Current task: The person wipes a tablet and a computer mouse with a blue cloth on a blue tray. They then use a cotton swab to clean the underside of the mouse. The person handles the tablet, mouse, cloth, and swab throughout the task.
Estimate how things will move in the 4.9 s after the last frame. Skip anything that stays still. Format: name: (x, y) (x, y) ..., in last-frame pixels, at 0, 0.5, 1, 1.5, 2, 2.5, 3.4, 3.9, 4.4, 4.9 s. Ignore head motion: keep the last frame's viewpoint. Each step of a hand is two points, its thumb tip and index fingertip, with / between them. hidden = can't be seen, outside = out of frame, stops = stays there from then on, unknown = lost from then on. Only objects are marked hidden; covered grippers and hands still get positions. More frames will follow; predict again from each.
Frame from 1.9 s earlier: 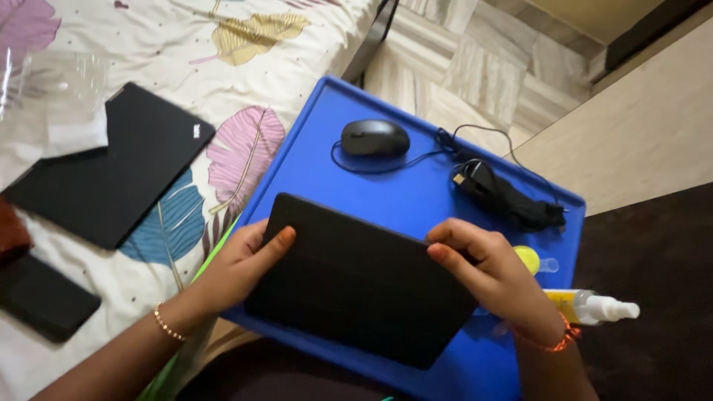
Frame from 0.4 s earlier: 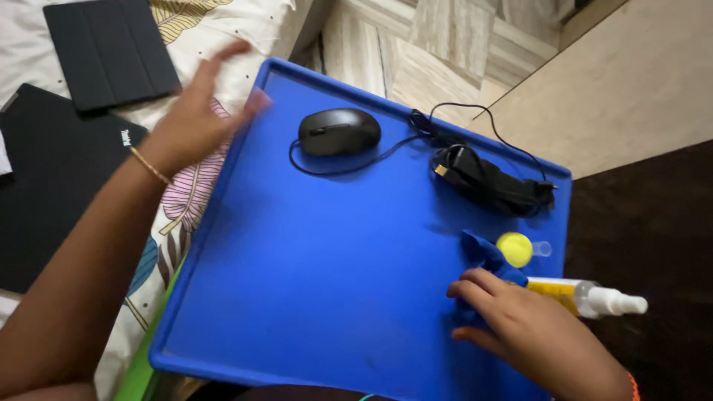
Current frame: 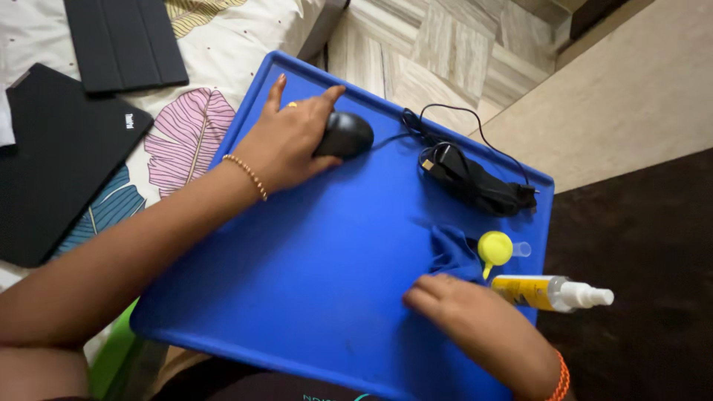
black wired computer mouse: (341, 135) (130, 83) (282, 197) (368, 263) (356, 279) (351, 267) (352, 282) (352, 286) stops
blue cleaning cloth: (455, 258) (413, 302) (412, 294) (437, 286) (370, 271) (365, 296) (372, 293) stops
left hand: (335, 168)/(340, 88) (170, 189)/(54, 55) unknown
right hand: (434, 316)/(414, 300) (432, 324)/(414, 316) (419, 289)/(434, 272) (463, 249)/(486, 248) (384, 300)/(384, 278) (353, 335)/(342, 280) (363, 330)/(358, 263) (357, 335)/(358, 261) (351, 336)/(358, 267) (352, 330)/(358, 266)

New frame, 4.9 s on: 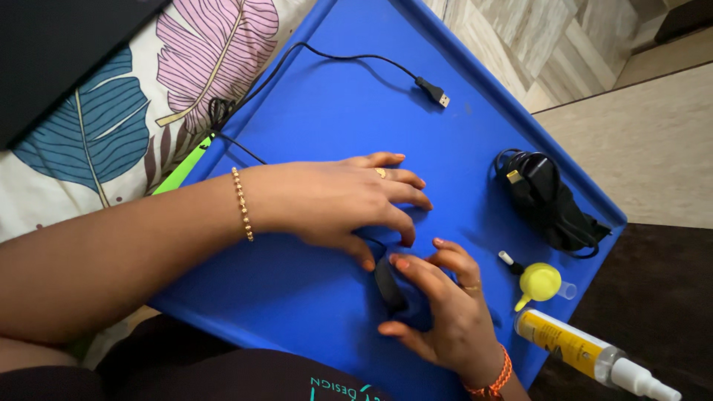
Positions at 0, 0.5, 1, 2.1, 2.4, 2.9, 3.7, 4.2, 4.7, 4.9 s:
black wired computer mouse: (392, 285) (402, 284) (407, 268) (400, 272) (403, 281) stops
blue cleaning cloth: (416, 299) (439, 295) (424, 306) (406, 308) (397, 297) (421, 294) (418, 284) (399, 292) (434, 289) (419, 272)
left hand: (362, 270)/(398, 244) (368, 267)/(381, 243) (369, 265)/(380, 244) (367, 261)/(377, 244) stops
right hand: (377, 325)/(403, 261) (449, 281)/(476, 284) (456, 342)/(475, 309) (379, 319)/(379, 282) (387, 318)/(398, 314) (408, 297)/(419, 268) (386, 316)/(410, 290) (380, 326)/(384, 283) (410, 306)/(426, 298) (414, 297)/(426, 282)

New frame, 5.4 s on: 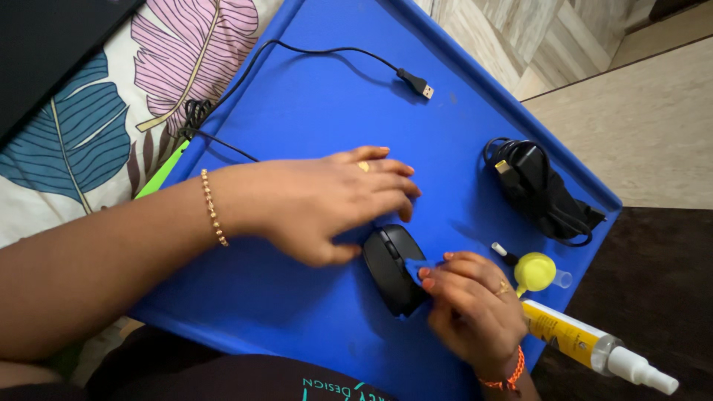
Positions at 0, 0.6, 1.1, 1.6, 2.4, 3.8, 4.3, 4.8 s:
blue cleaning cloth: (421, 271) (411, 286) (408, 281) (424, 306) (409, 281) (391, 269) (399, 287) (401, 274)
left hand: (352, 254)/(401, 219) (359, 273)/(406, 229) (357, 271)/(400, 234) (354, 276)/(409, 235) (371, 273)/(414, 231) (359, 277)/(412, 233) (359, 279)/(414, 233) unknown
right hand: (441, 281)/(431, 277) (415, 319)/(404, 306) (412, 308)/(397, 298) (431, 312)/(421, 308) (416, 300)/(427, 293) (399, 295)/(395, 283) (417, 302)/(407, 290) (411, 294)/(409, 284)

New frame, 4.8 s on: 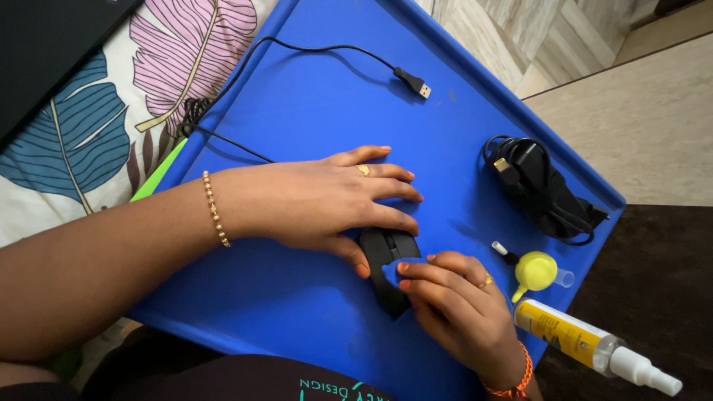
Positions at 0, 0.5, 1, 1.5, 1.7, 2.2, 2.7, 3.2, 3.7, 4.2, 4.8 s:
blue cleaning cloth: (401, 272) (406, 289) (414, 273) (415, 298) (440, 290) (399, 268) (451, 286) (417, 282) (428, 291) (430, 298) (448, 288)
right hand: (412, 292)/(409, 282) (418, 300)/(416, 293) (414, 279)/(410, 253) (407, 318)/(414, 310) (399, 323)/(397, 314) (391, 308)/(382, 272) (396, 332)/(391, 323) (414, 294)/(422, 284) (392, 320)/(405, 238) (398, 328)/(415, 267) (388, 331)/(395, 320)

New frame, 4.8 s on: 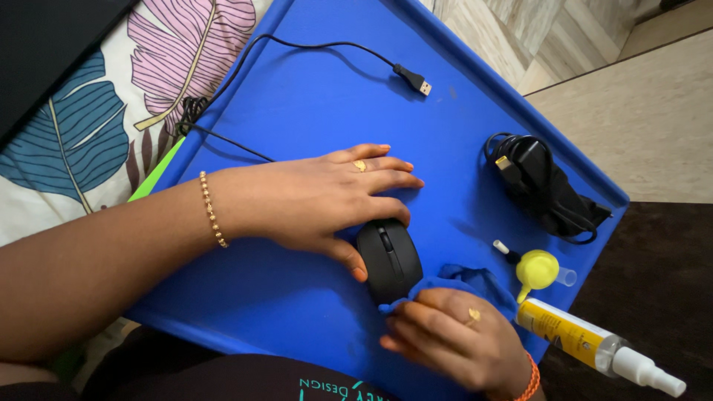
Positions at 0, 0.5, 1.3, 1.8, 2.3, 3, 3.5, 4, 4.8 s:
black wired computer mouse: (389, 264) (389, 259) (387, 280) (378, 304) (377, 285) (381, 305) (372, 311) (374, 307) (379, 280)
blue cleaning cloth: (448, 286) (429, 279) (464, 275) (449, 277) (439, 287) (444, 282) (418, 302) (435, 288) (440, 286)
left hand: (355, 282)/(404, 222) (354, 275)/(408, 227) (349, 284)/(405, 239) (335, 300)/(393, 257) (337, 294)/(389, 259) (338, 295)/(406, 240) (339, 289)/(392, 249) (346, 294)/(394, 247) (342, 289)/(392, 251)
right hand: (388, 330)/(395, 319) (386, 324)/(384, 279) (410, 314)/(419, 305) (372, 357)/(367, 301) (383, 394)/(370, 329) (416, 389)/(401, 311) (379, 366)/(366, 296) (385, 339)/(382, 288) (380, 351)/(377, 322)

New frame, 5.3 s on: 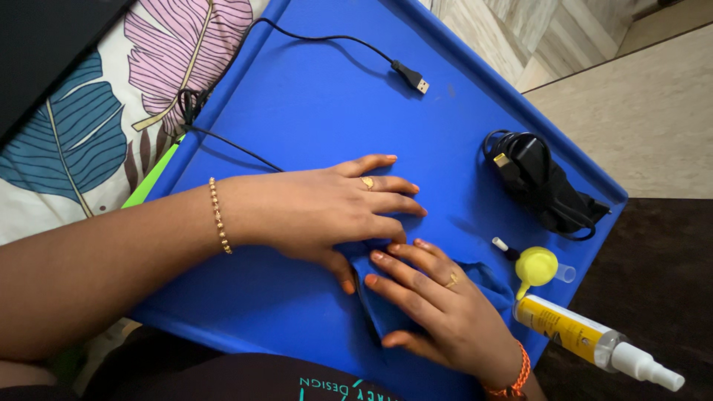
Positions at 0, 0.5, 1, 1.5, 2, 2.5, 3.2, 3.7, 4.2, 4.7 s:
black wired computer mouse: (369, 304) (370, 300) (369, 300) (378, 293) (379, 293) (379, 294) (385, 296) (383, 299) (384, 295) (380, 310)
blue cleaning cloth: (407, 310) (406, 309) (407, 307) (407, 309) (407, 309) (407, 307) (458, 290) (418, 304) (451, 295) (429, 299)
left hand: (342, 292)/(397, 242) (341, 293)/(392, 247) (344, 294)/(401, 239) (343, 294)/(390, 249) (344, 293)/(390, 249) (344, 294)/(396, 249) (340, 294)/(398, 260) (341, 294)/(398, 259) (339, 295)/(396, 261) (344, 291)/(384, 263)
right hand: (381, 345)/(372, 275) (380, 345)/(378, 276) (380, 342)/(377, 267) (384, 337)/(380, 287) (384, 334)/(379, 288) (386, 334)/(379, 294) (413, 371)/(401, 359) (422, 330)/(420, 308) (411, 352)/(395, 340) (400, 329)/(390, 315)

